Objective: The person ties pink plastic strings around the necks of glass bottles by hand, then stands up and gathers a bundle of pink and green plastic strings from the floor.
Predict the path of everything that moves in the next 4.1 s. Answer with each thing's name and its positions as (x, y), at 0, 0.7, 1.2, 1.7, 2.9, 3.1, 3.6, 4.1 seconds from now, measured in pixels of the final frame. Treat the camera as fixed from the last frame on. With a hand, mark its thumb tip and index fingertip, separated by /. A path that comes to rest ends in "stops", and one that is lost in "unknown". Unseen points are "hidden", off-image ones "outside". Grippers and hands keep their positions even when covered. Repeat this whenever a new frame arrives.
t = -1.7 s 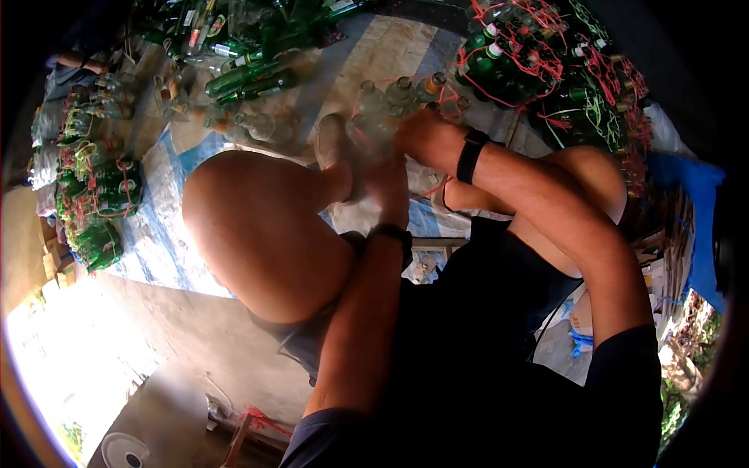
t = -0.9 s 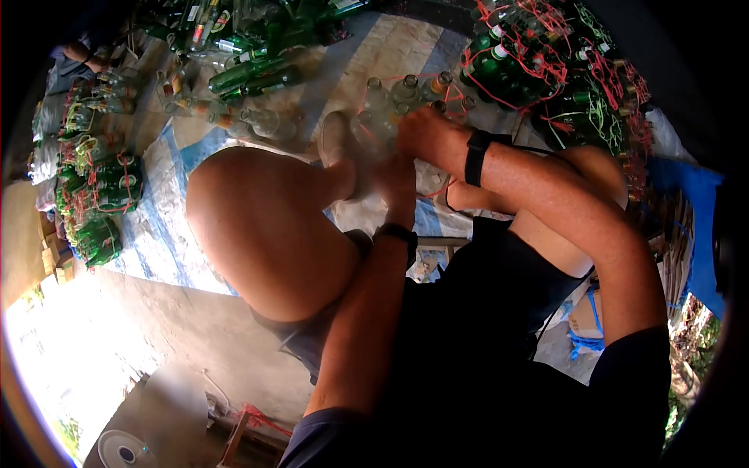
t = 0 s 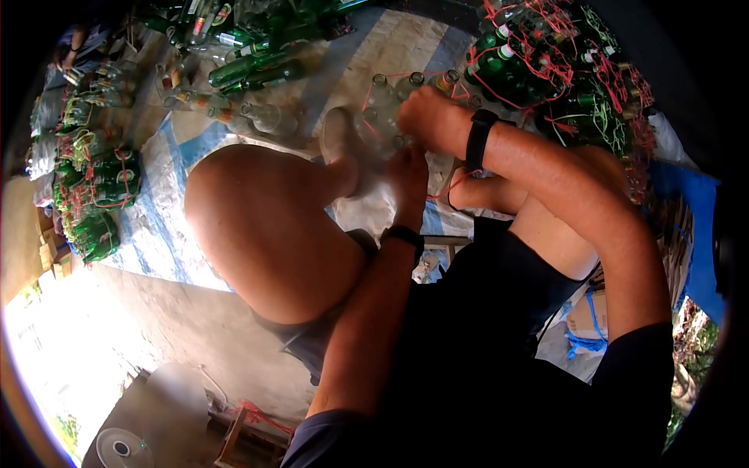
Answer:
pink plastic string: (431, 197) (422, 133) (417, 126) (415, 125) (412, 129) (411, 131) (430, 199) (424, 195)
left hand: (419, 142)/(417, 149) (419, 140)/(421, 144) (419, 142)/(423, 144) (418, 141)/(424, 145) (416, 143)/(422, 144) (412, 146)/(419, 148) (410, 155)/(409, 155) (396, 161)/(392, 162)
right hand: (423, 131)/(424, 124) (433, 112)/(430, 98) (421, 98)/(416, 92) (413, 88)/(411, 89) (411, 94)/(412, 90) (414, 93)/(411, 92) (413, 120)/(415, 108) (416, 123)/(416, 113)

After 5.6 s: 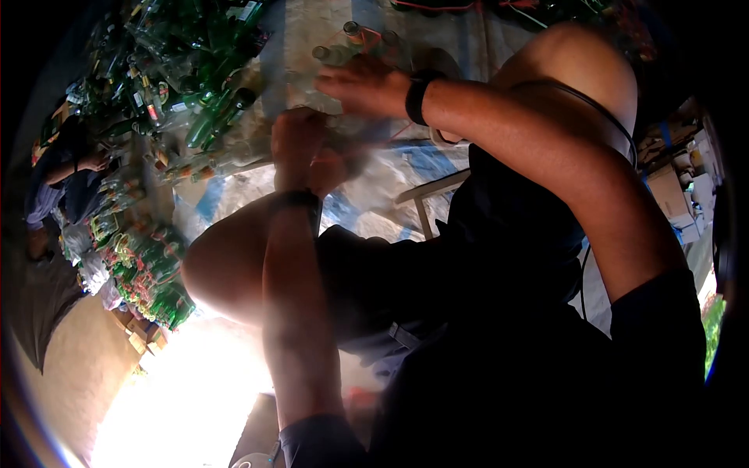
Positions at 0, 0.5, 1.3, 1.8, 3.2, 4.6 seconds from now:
bundle of clear glass bottles: (345, 64) (345, 64) (345, 64) (345, 64) (343, 78) (304, 102)
pink plastic string: (374, 146) (387, 146) (388, 169) (391, 170) (411, 180) (397, 162)
left hand: (320, 112)/(319, 113) (321, 119)/(319, 115) (333, 129)/(326, 126) (335, 126)/(329, 121) (364, 131)/(366, 124) (358, 128)/(361, 118)
right hand: (339, 91)/(322, 84) (345, 97)/(331, 84) (336, 96)/(328, 85) (347, 99)/(344, 91) (388, 62)/(372, 63) (374, 109)/(355, 118)

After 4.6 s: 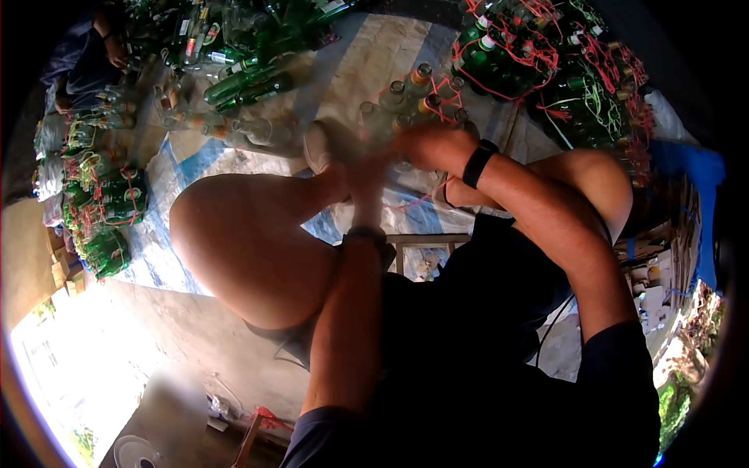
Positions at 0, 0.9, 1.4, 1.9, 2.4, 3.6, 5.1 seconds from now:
pink plastic string: (410, 204) (418, 187) (406, 140) (404, 137) (403, 138) (400, 140) (419, 191)
left hand: (388, 159)/(393, 152) (387, 150)/(386, 150) (388, 152)/(388, 154) (388, 155)/(392, 155) (389, 155)/(395, 155) (379, 153)/(383, 156) (384, 151)/(383, 137)
right hand: (413, 150)/(392, 150) (408, 140)/(404, 134) (420, 127)/(423, 121) (420, 119)/(415, 107) (420, 111)/(417, 107) (416, 108)/(414, 111) (437, 127)/(434, 127)

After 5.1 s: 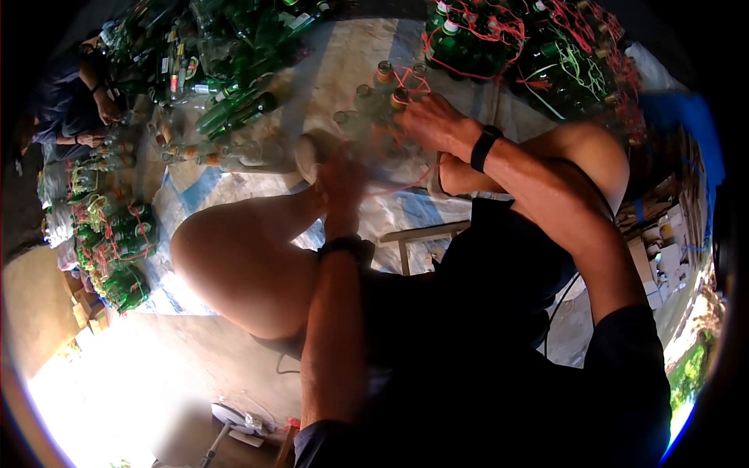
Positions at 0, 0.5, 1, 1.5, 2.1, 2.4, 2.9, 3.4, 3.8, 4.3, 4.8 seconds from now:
pink plastic string: (404, 185) (413, 137) (421, 166) (420, 179) (407, 166) (412, 166) (406, 180) (396, 200) (399, 198) (408, 187) (403, 187)
left hand: (363, 152)/(361, 139) (404, 158)/(396, 153) (400, 157)/(389, 150) (403, 155)/(389, 153) (399, 152)/(400, 144) (398, 144)/(394, 141) (380, 146)/(374, 146) (374, 158)/(367, 155) (376, 165)/(372, 160) (374, 161)/(372, 156) (376, 150)/(367, 158)
right hand: (411, 120)/(408, 121) (411, 112)/(418, 100) (406, 116)/(401, 101) (411, 141)/(389, 112) (410, 138)/(392, 115) (405, 147)/(388, 118) (403, 138)/(389, 114) (399, 132)/(395, 119) (402, 141)/(392, 119) (388, 140)/(378, 138) (394, 144)/(378, 146)

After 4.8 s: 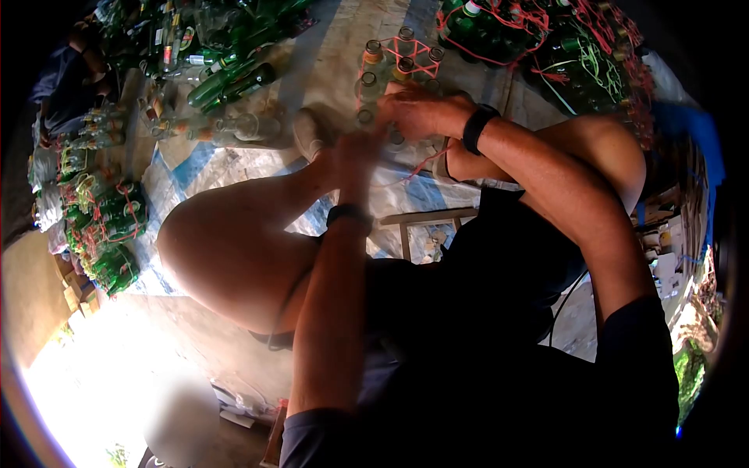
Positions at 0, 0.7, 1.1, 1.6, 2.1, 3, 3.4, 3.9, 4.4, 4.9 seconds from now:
pink plastic string: (412, 171) (412, 162) (393, 126) (396, 122) (400, 115) (394, 120) (394, 115) (396, 121) (388, 162) (388, 149)
left hand: (385, 129)/(374, 137) (387, 127)/(380, 132) (390, 128)/(380, 136) (386, 135)/(383, 136) (383, 138)/(382, 135) (387, 134)/(380, 136) (385, 138)/(377, 135) (372, 129)/(365, 104) (369, 126)/(372, 104) (362, 120)/(365, 102)
right hand: (406, 124)/(388, 125) (400, 124)/(380, 110) (397, 123)/(405, 108) (419, 106)/(420, 100) (423, 80)/(415, 77) (404, 73)/(401, 74) (418, 80)/(416, 79) (425, 88)/(426, 91) (399, 142)/(388, 112) (406, 146)/(398, 117)

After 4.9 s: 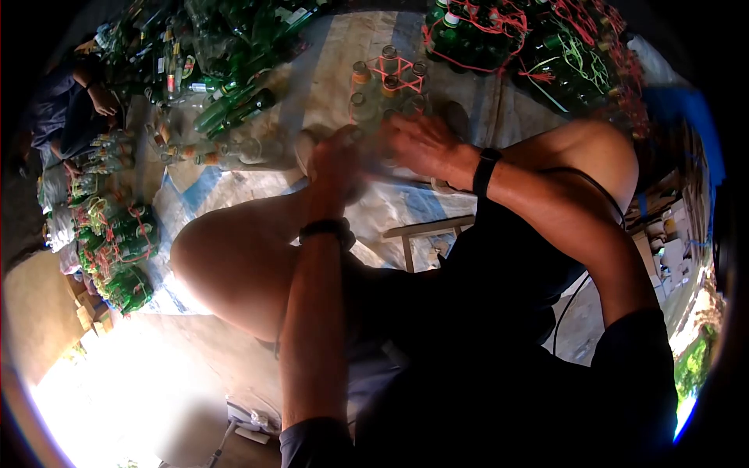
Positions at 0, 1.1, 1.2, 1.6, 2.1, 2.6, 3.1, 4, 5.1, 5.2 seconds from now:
pink plastic string: (380, 164) (408, 121) (409, 124) (417, 160) (404, 145) (397, 125) (386, 152) (378, 186) (384, 169) (384, 169)
left hand: (354, 139)/(356, 122) (409, 152)/(404, 138) (404, 153)/(399, 142) (405, 152)/(396, 149) (400, 146)/(398, 140) (396, 128)/(390, 127) (392, 133)/(383, 135) (378, 148)/(376, 146) (395, 150)/(382, 138) (395, 151)/(383, 136)
right hand: (396, 159)/(387, 133) (436, 103)/(425, 102) (437, 102)/(426, 101) (418, 121)/(408, 110) (414, 126)/(401, 110) (409, 125)/(402, 109) (410, 128)/(395, 109) (405, 135)/(392, 117) (390, 131)/(380, 123) (396, 131)/(386, 125)

